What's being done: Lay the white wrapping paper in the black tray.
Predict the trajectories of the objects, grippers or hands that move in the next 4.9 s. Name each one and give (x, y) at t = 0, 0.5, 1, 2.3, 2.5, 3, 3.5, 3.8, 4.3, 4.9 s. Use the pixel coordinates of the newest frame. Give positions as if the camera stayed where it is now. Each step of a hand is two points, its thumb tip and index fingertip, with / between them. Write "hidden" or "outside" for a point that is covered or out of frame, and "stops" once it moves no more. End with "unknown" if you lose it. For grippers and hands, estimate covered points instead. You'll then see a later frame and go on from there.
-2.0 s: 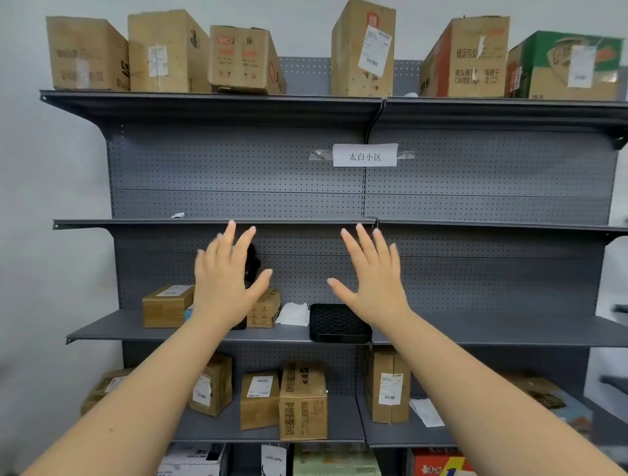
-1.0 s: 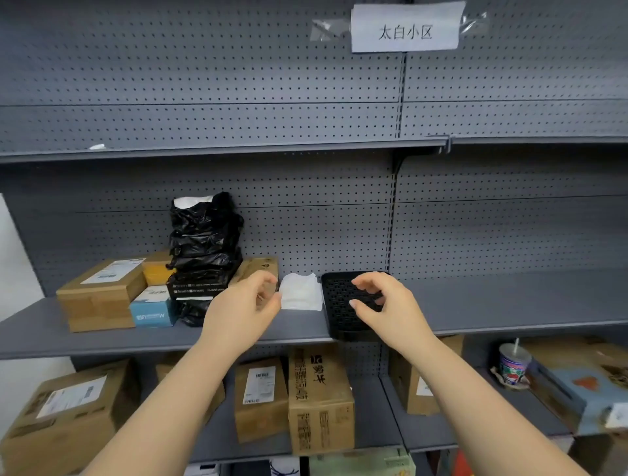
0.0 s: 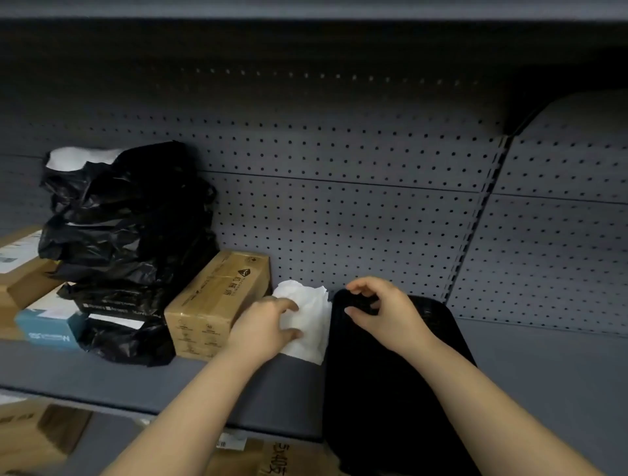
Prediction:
white wrapping paper: (305, 321) (302, 320) (310, 293) (397, 328) (401, 331) (394, 331) (406, 310) (407, 303) (411, 353) (415, 393)
left hand: (303, 330)/(298, 305) (292, 317)/(295, 318) (300, 300)/(307, 286) (369, 351)/(368, 324) (372, 310)/(367, 297) (353, 313)/(358, 302) (381, 309)/(358, 269) (373, 303)/(368, 291) (360, 393)/(364, 379) (395, 377)/(398, 334)
right hand: (348, 311)/(345, 291) (351, 309)/(350, 291) (322, 288)/(314, 289) (440, 358)/(435, 340) (459, 316)/(452, 313) (442, 316)/(444, 318) (441, 267)/(450, 270) (456, 261)/(461, 262) (500, 406)/(509, 397) (466, 351)/(454, 325)

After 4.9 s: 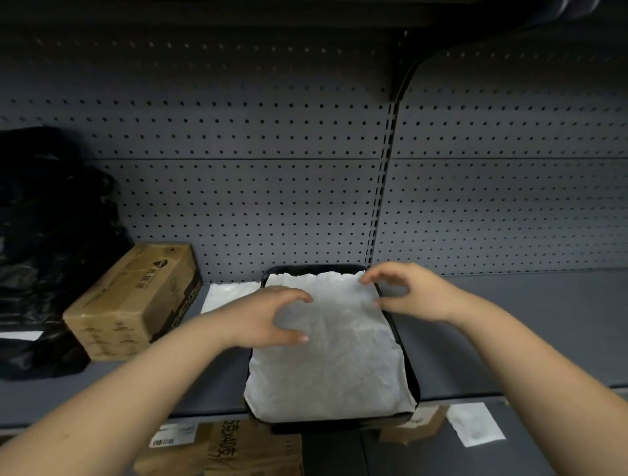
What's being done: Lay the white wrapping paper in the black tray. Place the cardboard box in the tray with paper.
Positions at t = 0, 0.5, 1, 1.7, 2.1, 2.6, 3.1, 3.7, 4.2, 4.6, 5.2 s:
white wrapping paper: (330, 349) (330, 344) (315, 330) stops
long taped cardboard box: (135, 300) (135, 300) (135, 300) (150, 300) (154, 297) (160, 302) (167, 269) (197, 249) (204, 255) (273, 251) (295, 258)
left hand: (308, 339)/(314, 300) (315, 373)/(313, 301) (294, 306)/(284, 261) (138, 293)/(135, 271) (135, 291)/(137, 267) (138, 288)/(135, 260) (139, 288)/(123, 243) (174, 290)/(134, 233) (193, 309)/(144, 241) (232, 314)/(223, 260) (285, 312)/(267, 260)
right hand: (372, 304)/(359, 283) (357, 369)/(331, 302) (338, 314)/(327, 249) (136, 296)/(150, 270) (140, 286)/(144, 269) (153, 292)/(155, 274) (134, 306)/(154, 261) (169, 306)/(190, 244) (194, 318)/(179, 264) (260, 324)/(259, 282) (303, 316)/(296, 270)

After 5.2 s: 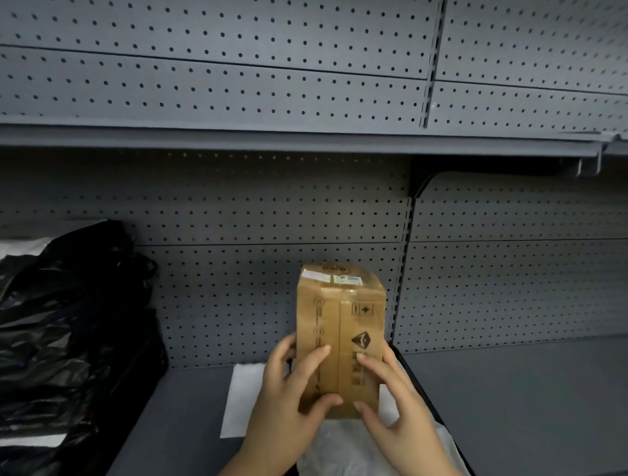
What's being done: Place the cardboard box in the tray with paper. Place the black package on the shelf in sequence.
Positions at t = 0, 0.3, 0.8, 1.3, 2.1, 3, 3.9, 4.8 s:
long taped cardboard box: (339, 340) (352, 322) (354, 394) (355, 402) (326, 378) stops
small black plastic package with label: (59, 263) (59, 263) (59, 263) (59, 263) (59, 263) (114, 263) (188, 245) (507, 323)
left hand: (344, 401)/(330, 347) (374, 355)/(351, 306) (374, 377)/(352, 347) (374, 383)/(351, 353) (152, 272)/(128, 231) outside (74, 241)/(60, 182) (576, 341)/(547, 291)
right hand: (355, 403)/(353, 356) (372, 353)/(374, 306) (373, 389)/(374, 353) (374, 396)/(374, 359) (217, 316)/(238, 251) outside/(51, 224) (93, 248)/(139, 195) (604, 348)/(619, 295)

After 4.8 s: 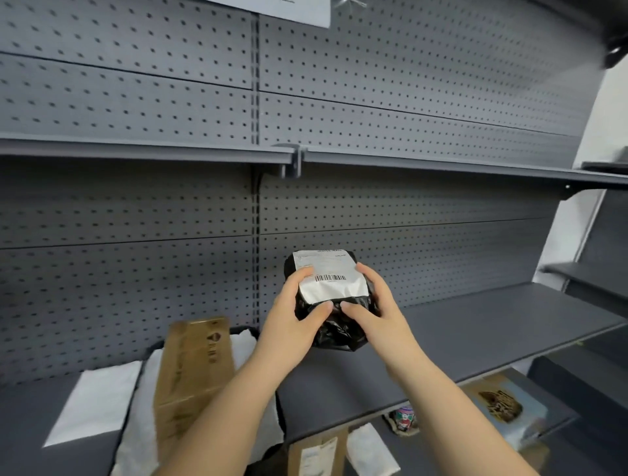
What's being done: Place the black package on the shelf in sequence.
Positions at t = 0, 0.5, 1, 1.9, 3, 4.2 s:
small black plastic package with label: (330, 297) (375, 292) (385, 312) (391, 326) (417, 317) hidden
left hand: (327, 302)/(314, 267) (378, 292)/(373, 267) (399, 306)/(393, 286) (411, 326)/(402, 306) (434, 314)/(418, 296) outside
right hand: (345, 305)/(353, 265) (393, 294)/(399, 264) (411, 313)/(413, 284) (423, 327)/(420, 301) (444, 318)/(442, 292) outside/(15, 332)

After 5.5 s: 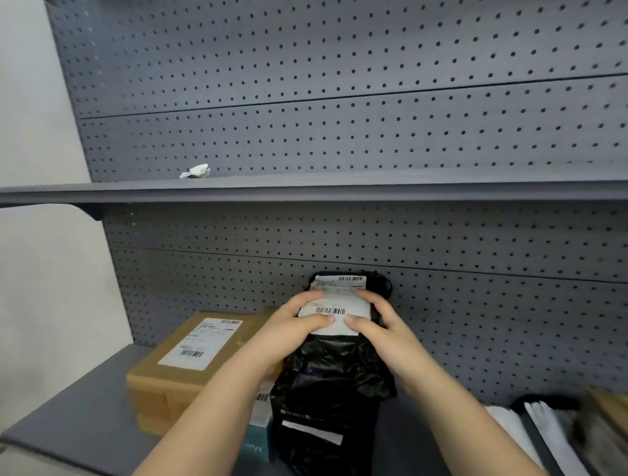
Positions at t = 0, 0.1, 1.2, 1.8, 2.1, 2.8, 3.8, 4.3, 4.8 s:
wrinkled black plastic package with label: (337, 332) (338, 332) (486, 344) outside outside outside outside outside outside
left hand: (335, 314)/(329, 288) (337, 316)/(332, 292) (491, 322)/(486, 284) outside unknown
right hand: (345, 315)/(351, 287) (345, 317)/(349, 292) (503, 331)/(513, 296) outside unknown

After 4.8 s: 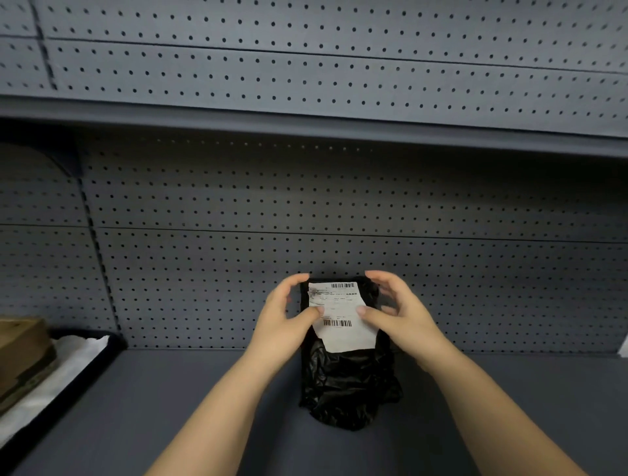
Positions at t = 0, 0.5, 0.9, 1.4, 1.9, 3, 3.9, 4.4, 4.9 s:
wrinkled black plastic package with label: (343, 336) (330, 315) stops
left hand: (320, 306)/(312, 274) (188, 298)/(175, 267) outside outside outside outside outside outside outside
right hand: (357, 307)/(364, 273) (224, 297)/(228, 252) outside outside outside outside outside outside outside

